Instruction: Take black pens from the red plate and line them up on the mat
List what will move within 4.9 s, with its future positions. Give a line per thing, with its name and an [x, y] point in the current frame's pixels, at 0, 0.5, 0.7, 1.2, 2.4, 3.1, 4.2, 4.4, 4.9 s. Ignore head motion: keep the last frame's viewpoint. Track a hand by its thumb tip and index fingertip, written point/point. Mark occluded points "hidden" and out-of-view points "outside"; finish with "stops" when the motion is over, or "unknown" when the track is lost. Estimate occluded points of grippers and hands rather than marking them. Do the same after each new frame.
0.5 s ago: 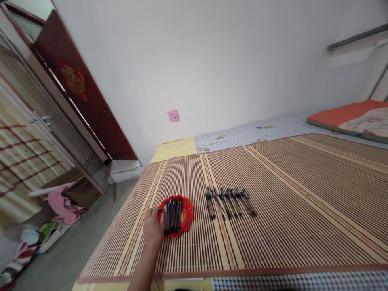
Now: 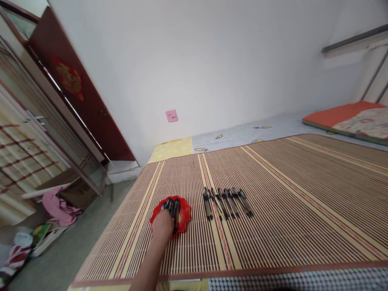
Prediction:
black pen: hidden [191, 206] [207, 200] [213, 210] [215, 220] [217, 230] [217, 230] [218, 228] [215, 223]
left hand: [171, 218]/[169, 217] [192, 209]/[191, 210] [210, 205]/[206, 206] [216, 215]/[217, 215] [218, 220]/[220, 219] [217, 216]/[220, 223] [217, 217]/[222, 226] [218, 216]/[222, 227] [222, 219]/[225, 223]

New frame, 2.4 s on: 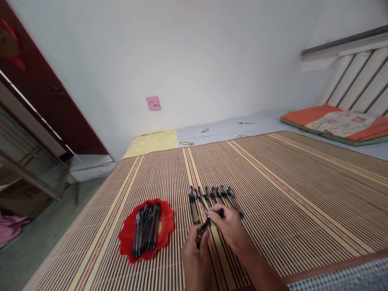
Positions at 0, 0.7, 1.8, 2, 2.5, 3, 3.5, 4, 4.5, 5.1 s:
black pen: [204, 230] [206, 244] [207, 245] [207, 242] [204, 235] [211, 230] [213, 229] [216, 229] [208, 224] [231, 215]
left hand: [208, 230]/[209, 228] [207, 227]/[209, 234] [207, 229]/[212, 238] [208, 227]/[212, 239] [213, 231]/[214, 232] [212, 231]/[211, 236] [215, 233]/[211, 238] [215, 233]/[212, 240] [202, 229]/[204, 220] [200, 228]/[195, 212]
right hand: [208, 210]/[209, 217] [208, 212]/[208, 217] [206, 216]/[204, 214] [207, 214]/[205, 211] [234, 193]/[235, 191] [222, 199]/[221, 198] [222, 200]/[222, 199] [222, 202]/[221, 201] [206, 216]/[206, 217] [223, 202]/[224, 206]

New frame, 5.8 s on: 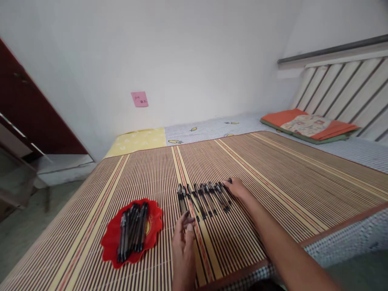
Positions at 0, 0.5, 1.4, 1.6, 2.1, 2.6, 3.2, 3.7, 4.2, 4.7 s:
black pen: [232, 188] [232, 188] [229, 193] stops
black pen: hidden hidden hidden hidden hidden hidden [142, 225] [142, 225] [144, 218] [194, 226]
left hand: [189, 222]/[188, 213] [188, 221]/[188, 213] [189, 221]/[190, 214] [189, 222]/[190, 214] [189, 221]/[191, 214] [191, 223]/[195, 240] [183, 227]/[190, 240] [141, 226]/[139, 227] [147, 223]/[143, 229] [195, 233]/[191, 233]
right hand: [224, 181]/[226, 187] [229, 182]/[227, 182] [228, 184]/[223, 183] [229, 184]/[224, 183] [227, 186]/[222, 185] [219, 188]/[216, 194] [190, 227]/[186, 234] [186, 231]/[182, 240] [187, 227]/[183, 236] [193, 213]/[195, 223]

